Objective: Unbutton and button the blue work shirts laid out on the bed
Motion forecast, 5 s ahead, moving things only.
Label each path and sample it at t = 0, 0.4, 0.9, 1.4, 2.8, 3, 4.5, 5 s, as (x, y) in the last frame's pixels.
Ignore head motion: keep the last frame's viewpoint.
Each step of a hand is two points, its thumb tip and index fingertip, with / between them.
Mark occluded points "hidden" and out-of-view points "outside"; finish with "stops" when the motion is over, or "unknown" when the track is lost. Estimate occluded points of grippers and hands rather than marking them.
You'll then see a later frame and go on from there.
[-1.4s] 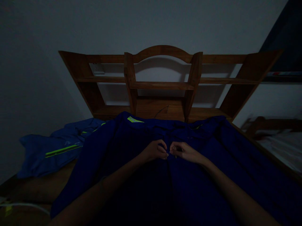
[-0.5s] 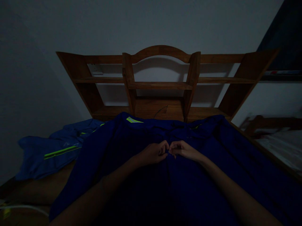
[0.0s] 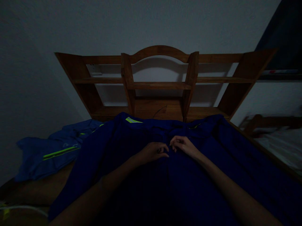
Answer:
dark blue work shirt with reflective stripes: (167, 173) (167, 172) (166, 162) (165, 160) (166, 164) (167, 162) (171, 158) (171, 160)
left hand: (169, 158)/(169, 152) (167, 156)/(167, 153) (148, 136)/(142, 119) (140, 130)/(142, 123) (140, 147)/(147, 140) (144, 143)/(148, 141) (172, 147)/(168, 148) (171, 144)/(169, 146)
right hand: (173, 144)/(171, 145) (177, 138)/(175, 137) (187, 136)/(190, 127) unknown

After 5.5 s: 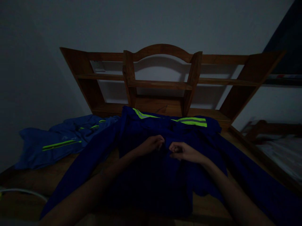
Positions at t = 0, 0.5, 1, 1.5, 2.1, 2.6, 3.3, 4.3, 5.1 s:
right hand: (171, 156)/(171, 152) (172, 150)/(170, 148) (172, 146)/(168, 144) (171, 146)/(171, 146) (171, 148)/(171, 147) stops

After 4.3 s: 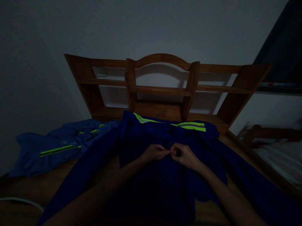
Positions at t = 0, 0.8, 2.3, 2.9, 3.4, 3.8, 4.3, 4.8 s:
right hand: (174, 155)/(171, 154) (174, 154)/(171, 153) (174, 154)/(172, 152) (175, 152)/(171, 151) (172, 154)/(168, 148) (172, 154)/(168, 148) (172, 154)/(170, 150) (172, 153)/(170, 150)

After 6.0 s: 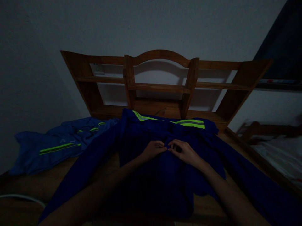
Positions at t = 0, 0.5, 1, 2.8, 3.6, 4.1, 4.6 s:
dark blue work shirt with reflective stripes: (167, 158) (167, 158) (167, 158) (166, 147) (169, 142) stops
left hand: (167, 149)/(166, 149) (167, 149)/(166, 148) (167, 148)/(166, 149) (118, 132)/(119, 128) (167, 149)/(167, 149) (171, 155)/(167, 151) (169, 152)/(168, 150)
right hand: (171, 150)/(168, 147) (171, 150)/(168, 147) (171, 150)/(168, 146) (222, 135)/(221, 132) (177, 149)/(175, 150) (171, 159)/(172, 153) (173, 149)/(173, 147)

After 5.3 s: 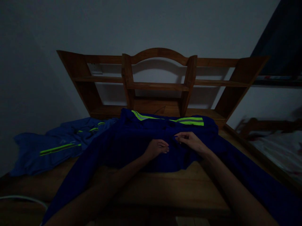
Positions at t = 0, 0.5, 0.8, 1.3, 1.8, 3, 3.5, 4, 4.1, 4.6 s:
right hand: (177, 139)/(174, 138) (174, 145)/(170, 144) (174, 143)/(172, 145) (175, 146)/(171, 144) (173, 147)/(171, 146) stops

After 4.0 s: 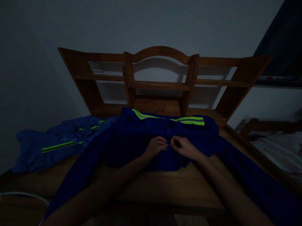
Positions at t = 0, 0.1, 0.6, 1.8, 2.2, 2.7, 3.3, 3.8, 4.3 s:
left hand: (169, 146)/(166, 143) (169, 146)/(167, 143) (169, 147)/(167, 143) (171, 145)/(168, 146) (171, 143)/(169, 145) (170, 144)/(169, 146) (170, 145)/(169, 146) (170, 144)/(168, 147) (159, 151)/(158, 145)
right hand: (173, 145)/(172, 145) (173, 145)/(172, 145) (173, 146)/(172, 145) (173, 141)/(172, 144) (173, 141)/(172, 143) (172, 141)/(172, 144) (173, 141)/(172, 144) (173, 142)/(173, 144) (182, 154)/(181, 148)

